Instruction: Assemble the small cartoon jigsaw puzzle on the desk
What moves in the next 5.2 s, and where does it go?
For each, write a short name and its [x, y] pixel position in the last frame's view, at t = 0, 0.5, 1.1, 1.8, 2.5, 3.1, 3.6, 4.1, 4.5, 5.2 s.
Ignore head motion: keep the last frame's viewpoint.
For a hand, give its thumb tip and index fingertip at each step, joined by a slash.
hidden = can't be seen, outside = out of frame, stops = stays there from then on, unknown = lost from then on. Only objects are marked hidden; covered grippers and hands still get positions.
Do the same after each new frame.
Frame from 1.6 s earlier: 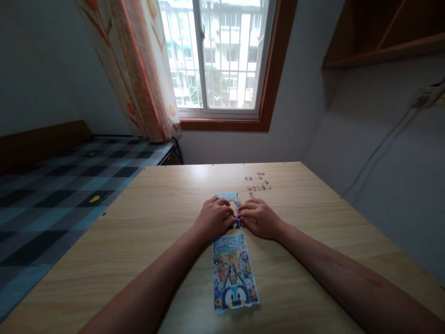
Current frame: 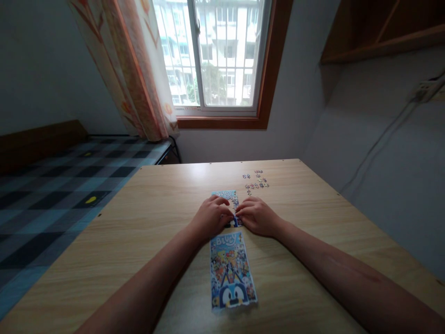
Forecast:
left hand: [232, 217]/[234, 219] [231, 218]/[237, 218] [222, 202]/[227, 200] [205, 191]/[206, 189] [209, 194]/[208, 190] [191, 185]/[195, 183] [190, 186]/[191, 183] [200, 194]/[195, 185] [189, 191]/[193, 187] [184, 184]/[191, 199]
right hand: [241, 218]/[235, 221] [241, 217]/[235, 220] [240, 216]/[236, 217] [239, 223]/[231, 213] [252, 199]/[245, 189] [261, 192]/[258, 183] [263, 196]/[260, 184] [265, 201]/[261, 189] [265, 210]/[254, 202] [267, 181]/[266, 194]

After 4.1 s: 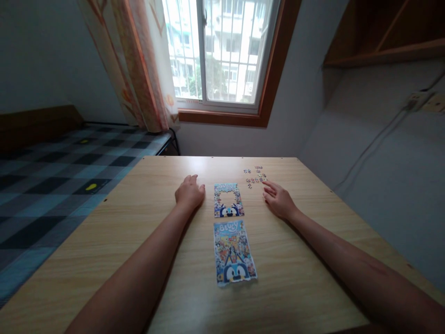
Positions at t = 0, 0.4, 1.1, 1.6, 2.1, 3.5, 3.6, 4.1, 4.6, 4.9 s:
small blue patterned jigsaw piece: [245, 171] [245, 171] [245, 171] [245, 171] [245, 171] [245, 171] [245, 171] [245, 171] [239, 173] [235, 174]
left hand: [202, 185]/[197, 176] [192, 181]/[196, 178] [189, 174]/[194, 188] [189, 177]/[194, 189] [189, 175]/[194, 189] [190, 175]/[193, 190] [191, 175]/[194, 190] [192, 176]/[195, 190] [192, 176]/[196, 189] [196, 177]/[196, 192]
right hand: [264, 193]/[261, 182] [264, 202]/[254, 194] [267, 175]/[266, 188] [259, 157]/[258, 167] [245, 173]/[243, 171] unknown

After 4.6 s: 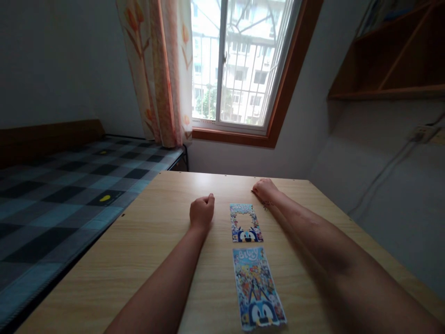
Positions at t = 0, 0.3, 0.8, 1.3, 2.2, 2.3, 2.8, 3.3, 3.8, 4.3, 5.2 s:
small blue patterned jigsaw piece: [253, 192] [251, 194] [254, 213] [255, 216] [252, 219] [252, 219] [248, 218] [248, 223] [242, 223] [242, 225] [245, 226]
left hand: [212, 194]/[214, 208] [216, 195]/[215, 210] [231, 206]/[225, 219] [250, 222]/[245, 224] [252, 224]/[248, 221] [253, 224]/[249, 221] [246, 223]/[247, 219] [247, 229]/[248, 228] [240, 220]/[241, 221] [240, 224]/[241, 225] [237, 225]/[245, 232]
right hand: [254, 191]/[255, 193] [253, 194]/[250, 197] [255, 219]/[251, 215] [257, 217]/[251, 213] [253, 221]/[254, 220] [253, 221]/[256, 221] [257, 216]/[255, 216] [255, 223]/[252, 225] [254, 228]/[251, 231] [252, 231]/[248, 233] [254, 228]/[252, 232]

